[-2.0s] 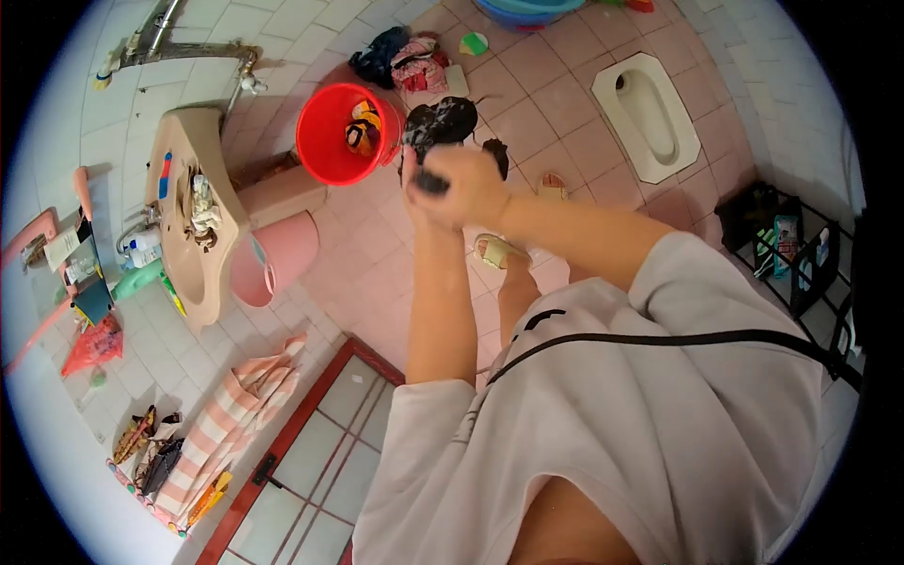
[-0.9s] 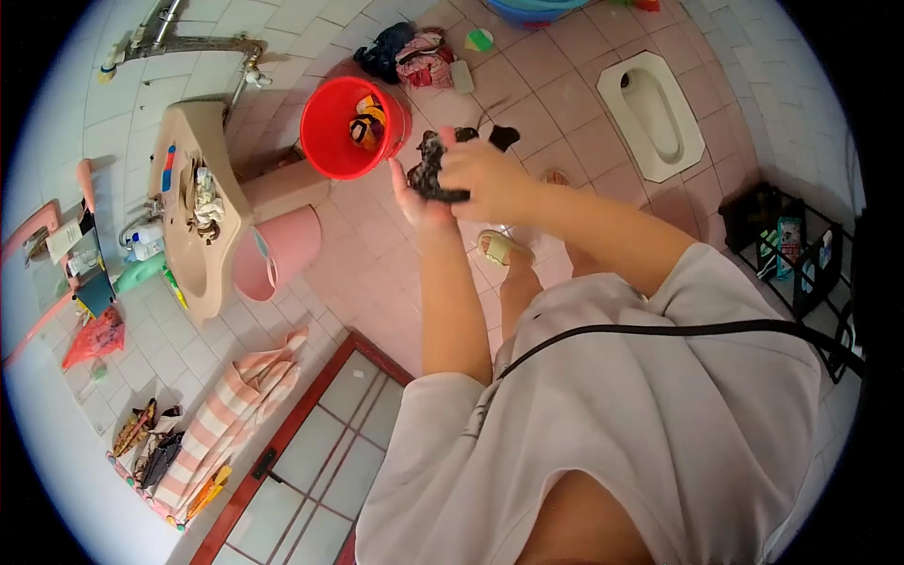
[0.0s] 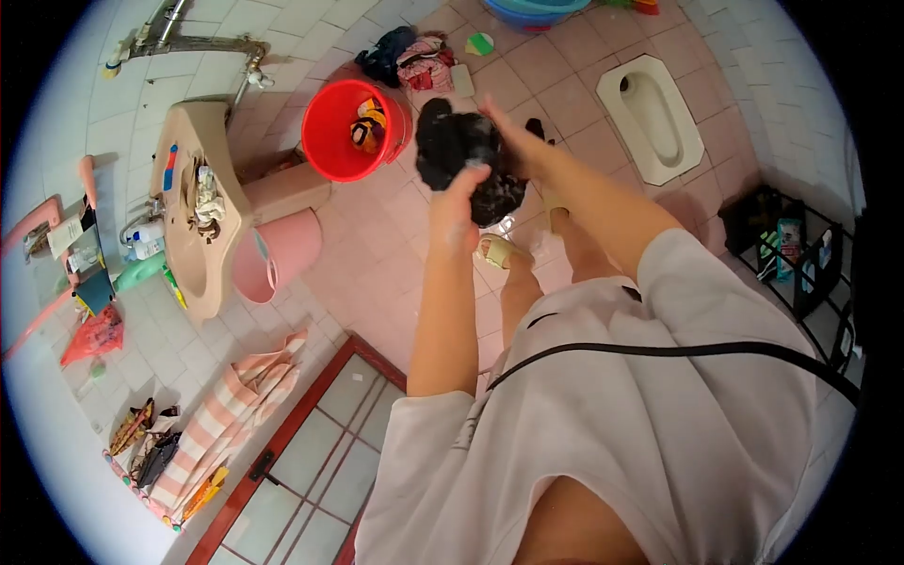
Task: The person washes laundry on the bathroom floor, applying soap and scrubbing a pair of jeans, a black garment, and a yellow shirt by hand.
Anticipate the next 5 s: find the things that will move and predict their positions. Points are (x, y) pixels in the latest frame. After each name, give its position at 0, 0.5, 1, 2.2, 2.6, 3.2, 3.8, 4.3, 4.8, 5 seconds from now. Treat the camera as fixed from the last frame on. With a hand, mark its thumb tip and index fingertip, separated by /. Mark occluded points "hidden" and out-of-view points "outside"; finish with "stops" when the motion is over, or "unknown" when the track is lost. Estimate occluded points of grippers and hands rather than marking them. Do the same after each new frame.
black garment: (463, 155) (448, 169) (469, 156) (465, 152) (449, 152) (361, 31) (373, 68) stops
left hand: (478, 168)/(474, 152) (416, 165)/(462, 145) (458, 161)/(473, 167) (458, 150)/(449, 139) (458, 174)/(429, 152) (362, 228)/(366, 229) (356, 189)/(355, 196) (349, 172)/(341, 180) stops
right hand: (482, 101)/(460, 123) (453, 192)/(441, 159) (463, 214)/(466, 189) (484, 130)/(482, 113) (443, 132)/(433, 122) (281, 23)/(284, 2) (390, 146)/(382, 142) (377, 142)/(368, 133) (373, 142)/(361, 121) (389, 158)/(374, 154)

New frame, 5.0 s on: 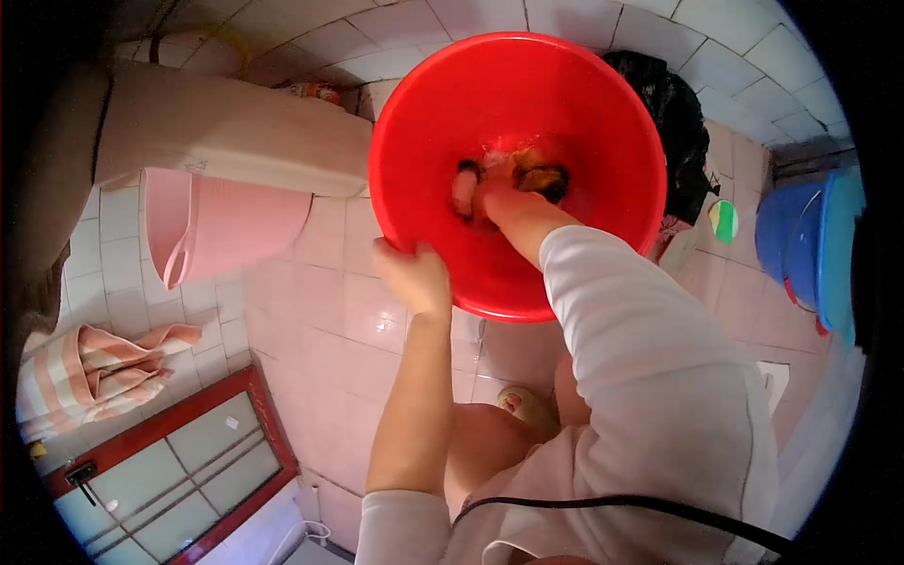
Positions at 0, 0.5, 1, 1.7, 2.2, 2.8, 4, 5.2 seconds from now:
yellow and black shirt: (517, 178) (504, 219) (759, 257) (614, 332) (632, 305) (625, 320) (646, 309) (657, 311)
green soap bar: (725, 220) (725, 220) (725, 220) (725, 220) (725, 220) hidden (723, 208) (699, 296)
left hand: (416, 243)/(399, 239) (414, 240)/(394, 232) (410, 223)/(390, 215) (608, 316)/(622, 294) (625, 290)/(621, 289) (572, 331)/(573, 305) (581, 333)/(582, 325) (577, 321)/(585, 310)
right hand: (484, 230)/(465, 200) (488, 227)/(474, 227) unknown

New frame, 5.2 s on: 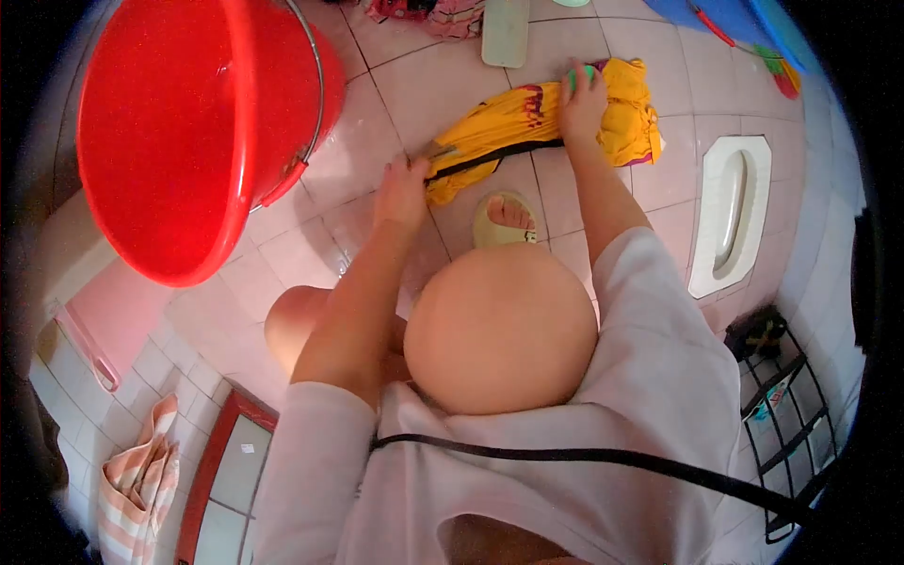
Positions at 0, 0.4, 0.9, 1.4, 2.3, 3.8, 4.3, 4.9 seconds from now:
yellow and black shirt: (530, 120) (544, 116) (536, 117) (525, 115) (512, 129) (546, 107) (550, 104) (504, 120)
green soap bar: (581, 76) (452, 135) (600, 83) (573, 82) (563, 89) (503, 94) (476, 112) outside
left hand: (419, 185)/(423, 167) (426, 190)/(425, 177) (399, 187)/(399, 165) (366, 190)/(371, 180) (366, 191)/(374, 175) (394, 186)/(401, 157) (406, 179)/(402, 151) (363, 185)/(362, 170)
right hand: (559, 74)/(568, 56) (450, 152)/(441, 138) (573, 80)/(582, 68) (552, 104)/(545, 84) (549, 105)/(547, 86) (506, 118)/(493, 97) (477, 136)/(474, 122) outside

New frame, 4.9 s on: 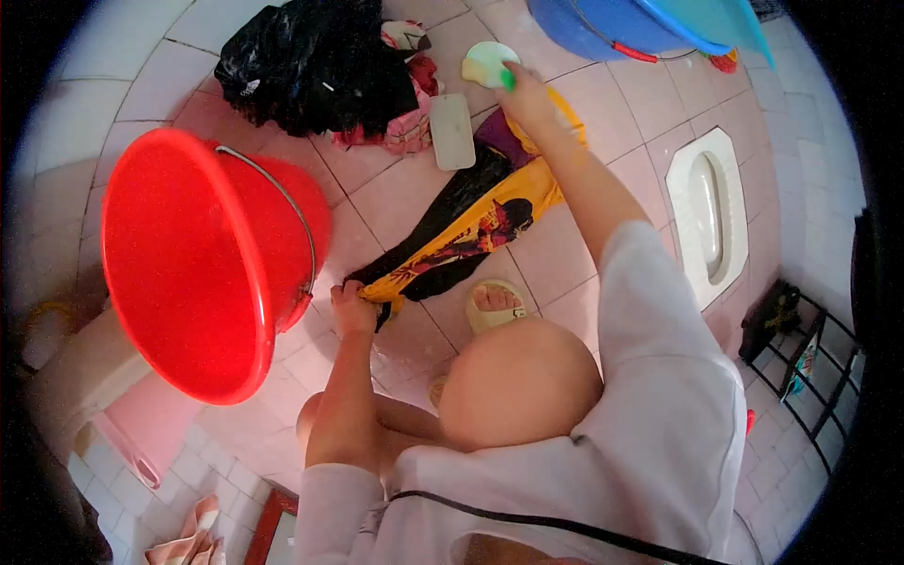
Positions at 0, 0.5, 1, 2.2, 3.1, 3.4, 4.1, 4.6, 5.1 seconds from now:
yellow and black shirt: (473, 215) (448, 230) (398, 271) (388, 262) (412, 241) (430, 229) (431, 218) (416, 231) (428, 224)
green soap bar: (507, 78) (497, 61) stops
left hand: (363, 299)/(360, 286) (450, 271)/(440, 266) (432, 201)/(455, 196) (399, 226)/(422, 216) (410, 195)/(435, 191) (429, 187)/(451, 187) (397, 180)/(431, 180) (402, 189)/(429, 178) (403, 193)/(433, 180)
right hand: (492, 87)/(506, 59) (494, 188)/(506, 163) (429, 235)/(434, 226) (394, 261)/(414, 224) (405, 263)/(410, 240) (437, 189)/(445, 178) (381, 282)/(394, 250) (387, 236)/(399, 230) (421, 185)/(432, 185)

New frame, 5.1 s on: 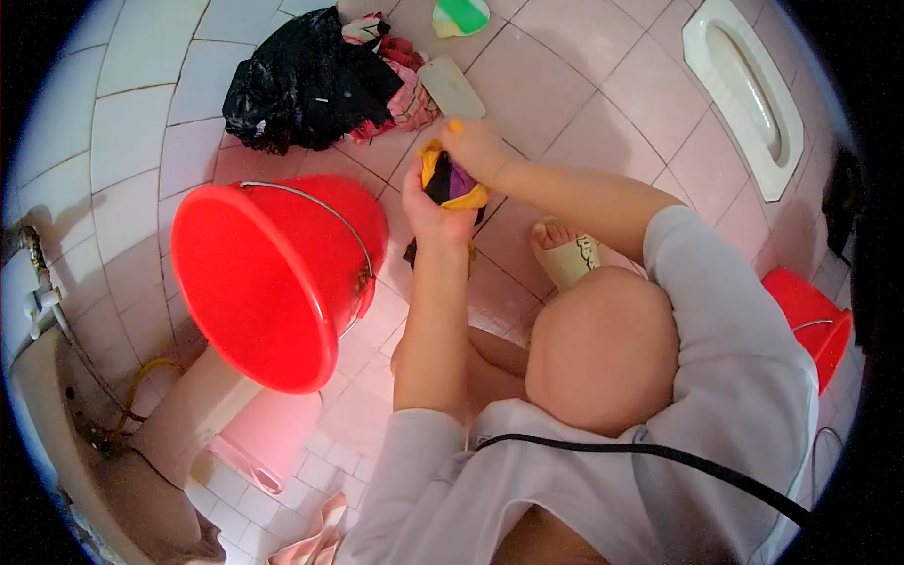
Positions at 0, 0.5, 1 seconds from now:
left hand: (412, 161)/(437, 141) (397, 167)/(421, 170) (393, 167)/(430, 147)
right hand: (432, 149)/(444, 146) (415, 268)/(405, 254) (413, 163)/(431, 148)

